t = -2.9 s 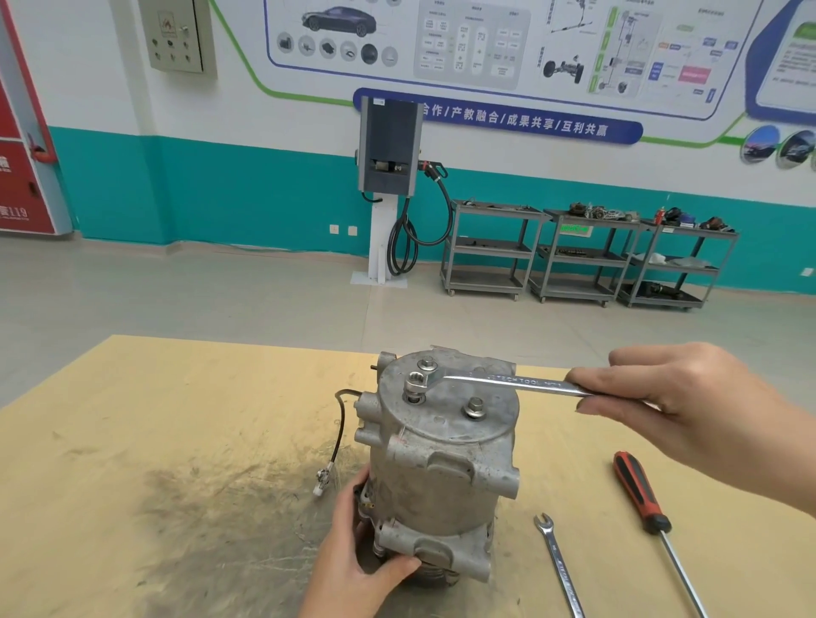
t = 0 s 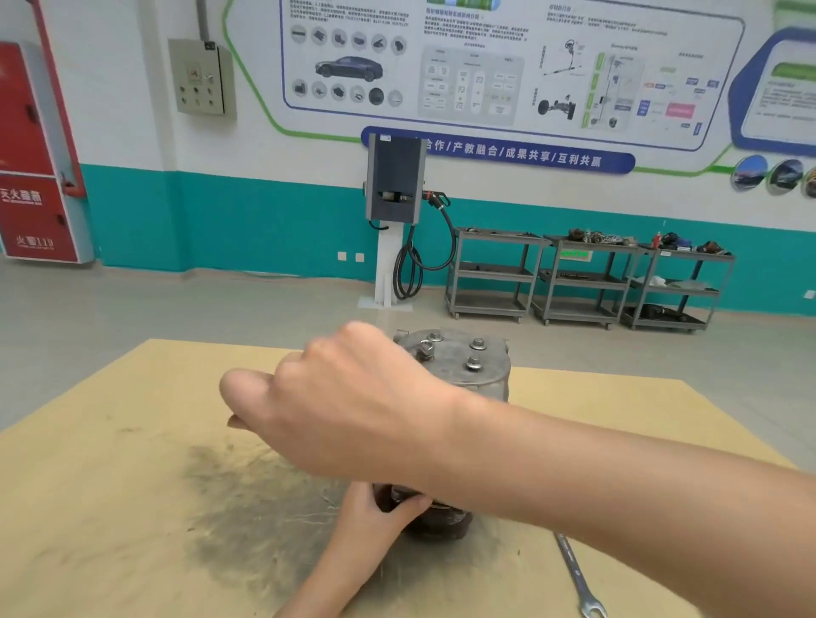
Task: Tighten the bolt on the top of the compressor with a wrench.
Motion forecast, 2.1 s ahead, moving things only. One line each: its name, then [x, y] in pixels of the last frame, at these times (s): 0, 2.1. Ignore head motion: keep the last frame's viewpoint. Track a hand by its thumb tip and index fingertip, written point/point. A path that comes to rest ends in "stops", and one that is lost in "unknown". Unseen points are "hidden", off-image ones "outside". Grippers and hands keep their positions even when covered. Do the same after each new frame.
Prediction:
left hand: [427, 495]/[410, 462] [433, 498]/[392, 431]
right hand: [244, 398]/[282, 390] [439, 279]/[459, 294]

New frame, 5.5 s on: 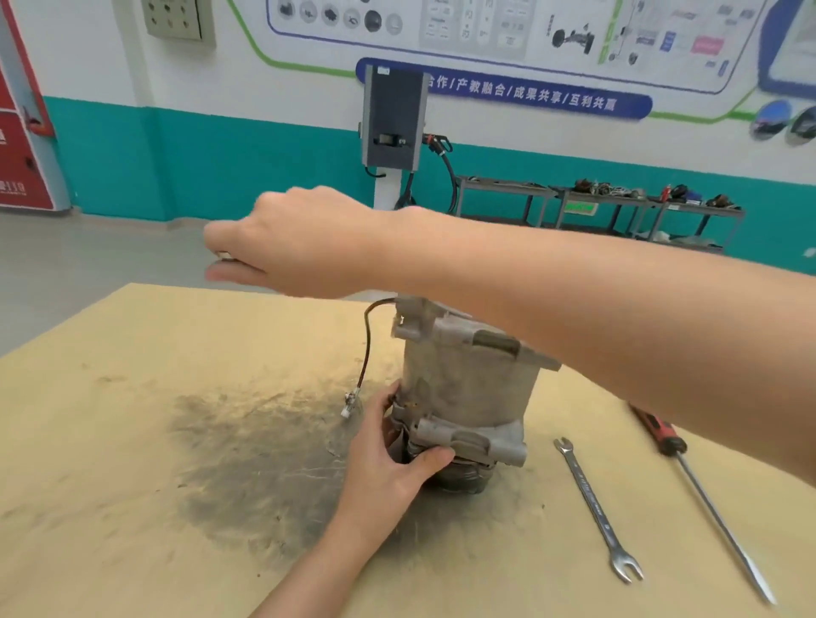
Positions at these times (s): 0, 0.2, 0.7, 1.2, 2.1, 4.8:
silver offset ring wrench: hidden hidden hidden [476, 218] [527, 250] [530, 253]
left hand: [451, 453]/[412, 387] [455, 453]/[413, 385] [463, 453]/[412, 385] [449, 456]/[414, 387] [450, 456]/[413, 389] [381, 401]/[390, 391]

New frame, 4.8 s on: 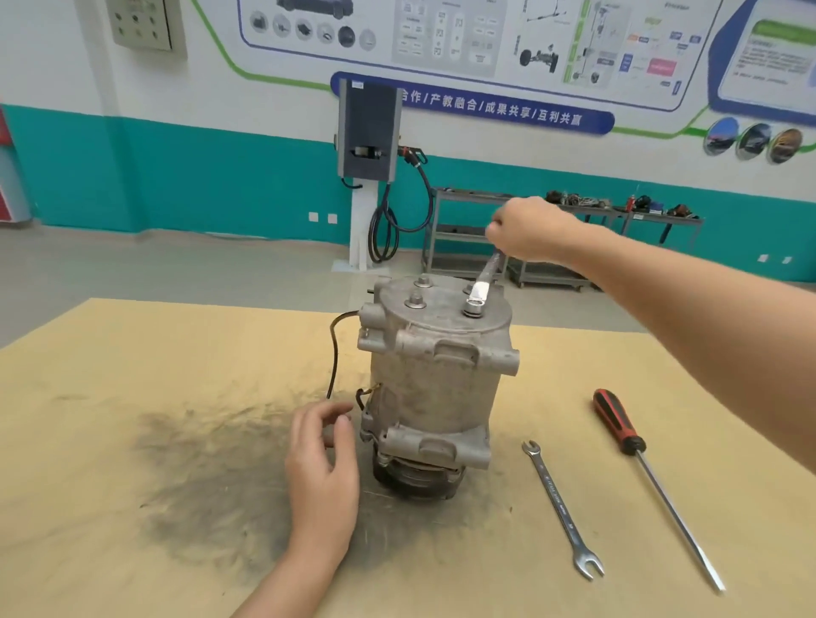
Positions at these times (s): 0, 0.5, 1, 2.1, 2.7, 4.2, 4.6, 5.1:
silver offset ring wrench: [492, 264] [457, 267] [421, 271] [597, 322] [597, 302] [367, 257] [471, 252] [463, 257]
left hand: [347, 413]/[356, 402] [429, 465]/[370, 378] [422, 459]/[373, 386] [406, 453]/[359, 377] [406, 452]/[360, 381] [407, 448]/[356, 378] [409, 453]/[362, 377] [416, 455]/[361, 379]

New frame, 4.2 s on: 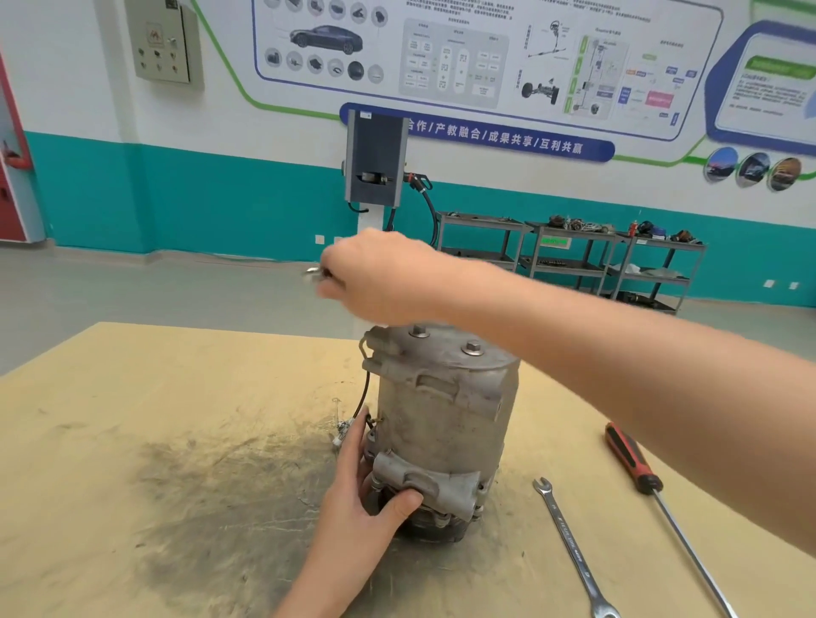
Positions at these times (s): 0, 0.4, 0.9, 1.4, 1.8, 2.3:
silver offset ring wrench: [376, 288] [479, 281] [472, 287] [471, 282] [555, 330] [555, 536]
right hand: [325, 272]/[349, 281] [464, 260]/[489, 282] [441, 262]/[441, 248] [458, 268]/[454, 270] [531, 313]/[531, 317] [524, 496]/[531, 497]

